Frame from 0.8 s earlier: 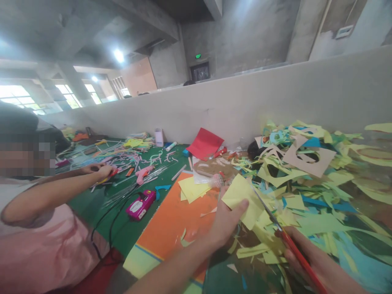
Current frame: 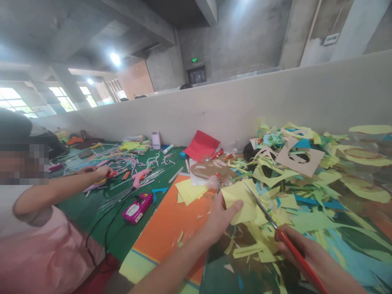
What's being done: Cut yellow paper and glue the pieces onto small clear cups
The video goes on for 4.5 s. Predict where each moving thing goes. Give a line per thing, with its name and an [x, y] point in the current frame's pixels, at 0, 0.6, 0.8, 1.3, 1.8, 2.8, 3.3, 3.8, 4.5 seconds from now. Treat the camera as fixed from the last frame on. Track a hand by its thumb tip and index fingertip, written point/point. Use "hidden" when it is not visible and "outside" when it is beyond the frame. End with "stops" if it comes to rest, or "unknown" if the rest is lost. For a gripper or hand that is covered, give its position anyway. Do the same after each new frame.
yellow paper piece: [240, 201] [241, 202] [241, 202] [243, 202] [242, 203] [236, 195] stops
right hand: [270, 244]/[279, 252] [272, 249]/[271, 242] [270, 248]/[275, 248] [269, 242]/[279, 252] [270, 245]/[272, 241] unknown

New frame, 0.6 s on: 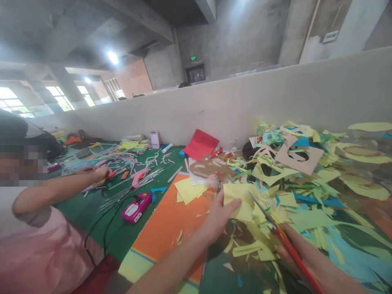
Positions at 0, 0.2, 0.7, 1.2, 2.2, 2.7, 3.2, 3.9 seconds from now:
yellow paper piece: [240, 201] [240, 201] [242, 201] [241, 202] [236, 194] stops
left hand: [242, 199]/[239, 191] [242, 200]/[239, 189] [245, 203]/[240, 189] [244, 203]/[243, 193] [233, 193]/[239, 192] [232, 189]/[238, 190] [233, 191]/[239, 192] [237, 194]/[237, 189]
right hand: [271, 248]/[270, 240] [269, 246]/[274, 246] [268, 241]/[278, 251] [269, 243]/[271, 239] unknown

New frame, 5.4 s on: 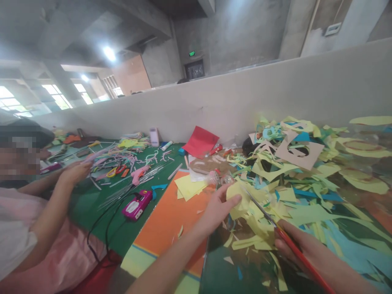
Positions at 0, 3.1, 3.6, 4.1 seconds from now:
red and yellow handled scissors: [277, 228] [272, 217] [271, 218] hidden
left hand: [243, 196]/[241, 186] [235, 195]/[234, 189] [232, 190]/[232, 186] [235, 192]/[238, 188]
right hand: [267, 241]/[276, 247] [280, 235]/[281, 233] [277, 236]/[281, 232] unknown

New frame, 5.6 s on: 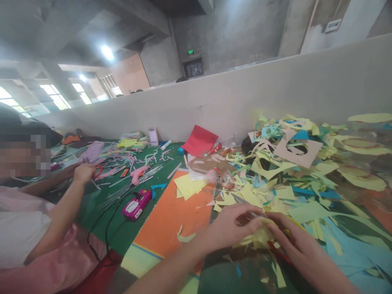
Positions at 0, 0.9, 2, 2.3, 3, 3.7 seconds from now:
yellow paper piece: [260, 224] [266, 221] [264, 225] [265, 224] [265, 228] [243, 236]
red and yellow handled scissors: [273, 243] hidden hidden hidden hidden [264, 220]
small clear cup: hidden hidden hidden hidden [263, 224] [241, 232]
left hand: [262, 221]/[266, 215] [262, 217]/[260, 210] [258, 214]/[258, 215] [259, 214]/[258, 214] [266, 230]/[263, 211] [253, 247]/[245, 224]
right hand: [267, 224]/[260, 219] [262, 226]/[259, 214] [266, 226]/[258, 214] [268, 226]/[259, 213] [270, 231]/[260, 213] [268, 231]/[261, 213]

